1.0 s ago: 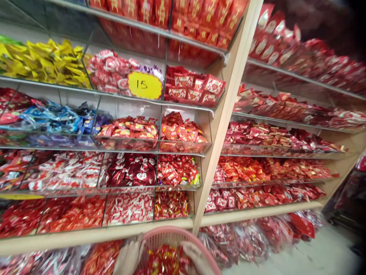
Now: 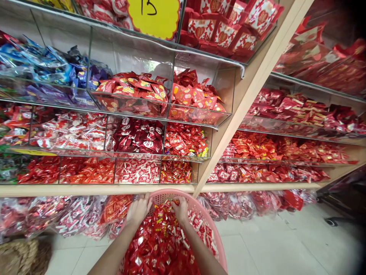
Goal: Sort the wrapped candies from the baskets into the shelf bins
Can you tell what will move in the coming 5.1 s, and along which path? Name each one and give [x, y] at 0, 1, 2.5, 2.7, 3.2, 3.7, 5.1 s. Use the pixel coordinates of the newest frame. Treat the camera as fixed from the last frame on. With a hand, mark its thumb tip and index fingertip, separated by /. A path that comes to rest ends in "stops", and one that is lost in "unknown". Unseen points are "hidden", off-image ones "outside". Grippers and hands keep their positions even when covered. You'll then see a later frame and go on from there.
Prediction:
pink plastic basket of candies: [170, 237] [169, 244] [165, 227] [165, 227] [165, 228] [166, 229] [168, 238]
handful of red-and-gold wrapped candies: [176, 202] [181, 211] [174, 174] [175, 173] hidden hidden hidden
right hand: [170, 201]/[173, 200] [179, 208]/[177, 206] [169, 183]/[171, 171] [169, 181]/[170, 171] [169, 176]/[170, 175] [168, 178]/[170, 176] [171, 199]/[168, 193]

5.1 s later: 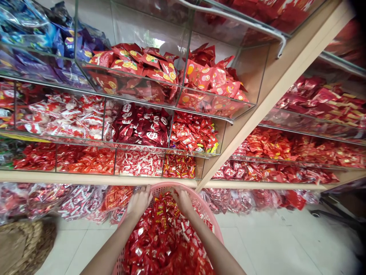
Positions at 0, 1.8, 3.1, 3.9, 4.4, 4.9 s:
pink plastic basket of candies: [168, 233] [167, 234] [167, 234] [168, 231] [167, 227] [166, 221]
handful of red-and-gold wrapped candies: [176, 194] [183, 200] [187, 208] [179, 196] [181, 171] [177, 166]
right hand: [173, 193]/[170, 187] [179, 197]/[181, 195] [186, 202]/[186, 199] [174, 191]/[177, 195] [178, 172]/[178, 170] [170, 176]/[171, 162]

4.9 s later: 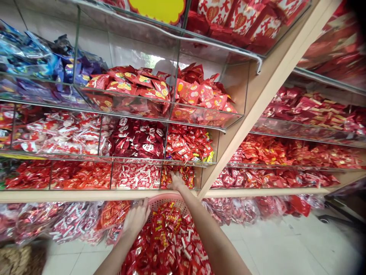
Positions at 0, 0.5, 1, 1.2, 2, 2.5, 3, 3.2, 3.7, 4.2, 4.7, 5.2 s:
pink plastic basket of candies: [166, 238] [165, 244] [166, 247] [167, 249] [168, 257] stops
handful of red-and-gold wrapped candies: hidden hidden hidden hidden [172, 225] [171, 224] [171, 224] [168, 223] [172, 224] [180, 219] [171, 216] [171, 215]
right hand: [169, 188]/[169, 173] [172, 176]/[173, 172] [187, 169]/[188, 175] [188, 169]/[187, 173] [170, 233]/[170, 225] [171, 228]/[172, 219] [173, 227]/[173, 219] [170, 227]/[171, 216] [171, 226]/[174, 223] [178, 219]/[177, 218] [169, 216]/[169, 213] [170, 215]/[170, 213]

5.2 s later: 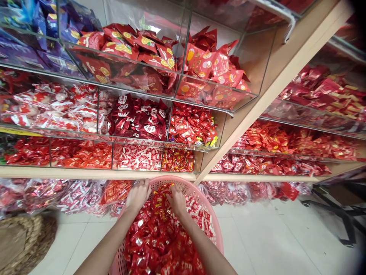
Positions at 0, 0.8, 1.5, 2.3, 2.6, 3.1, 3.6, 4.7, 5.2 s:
handful of red-and-gold wrapped candies: [170, 194] [183, 196] [183, 194] [182, 192] [185, 190] [184, 189] [185, 190] [184, 162] hidden
right hand: [169, 194]/[169, 192] [185, 186]/[182, 187] unknown

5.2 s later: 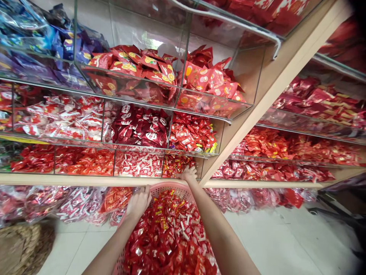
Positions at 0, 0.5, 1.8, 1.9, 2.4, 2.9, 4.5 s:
right hand: [175, 176]/[187, 167] [178, 177]/[186, 167] [190, 161]/[190, 164] [190, 161]/[190, 164] [185, 163]/[187, 162] [183, 198]/[185, 193] [179, 197]/[183, 196]

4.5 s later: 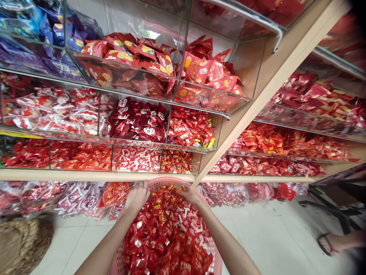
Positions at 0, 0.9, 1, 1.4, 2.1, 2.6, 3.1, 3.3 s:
right hand: [177, 191]/[180, 190] [175, 188]/[175, 189] [176, 185]/[178, 187] [180, 183]/[180, 184] [173, 189]/[177, 188] [173, 186]/[178, 185] [181, 189]/[182, 186] [179, 196]/[179, 191]

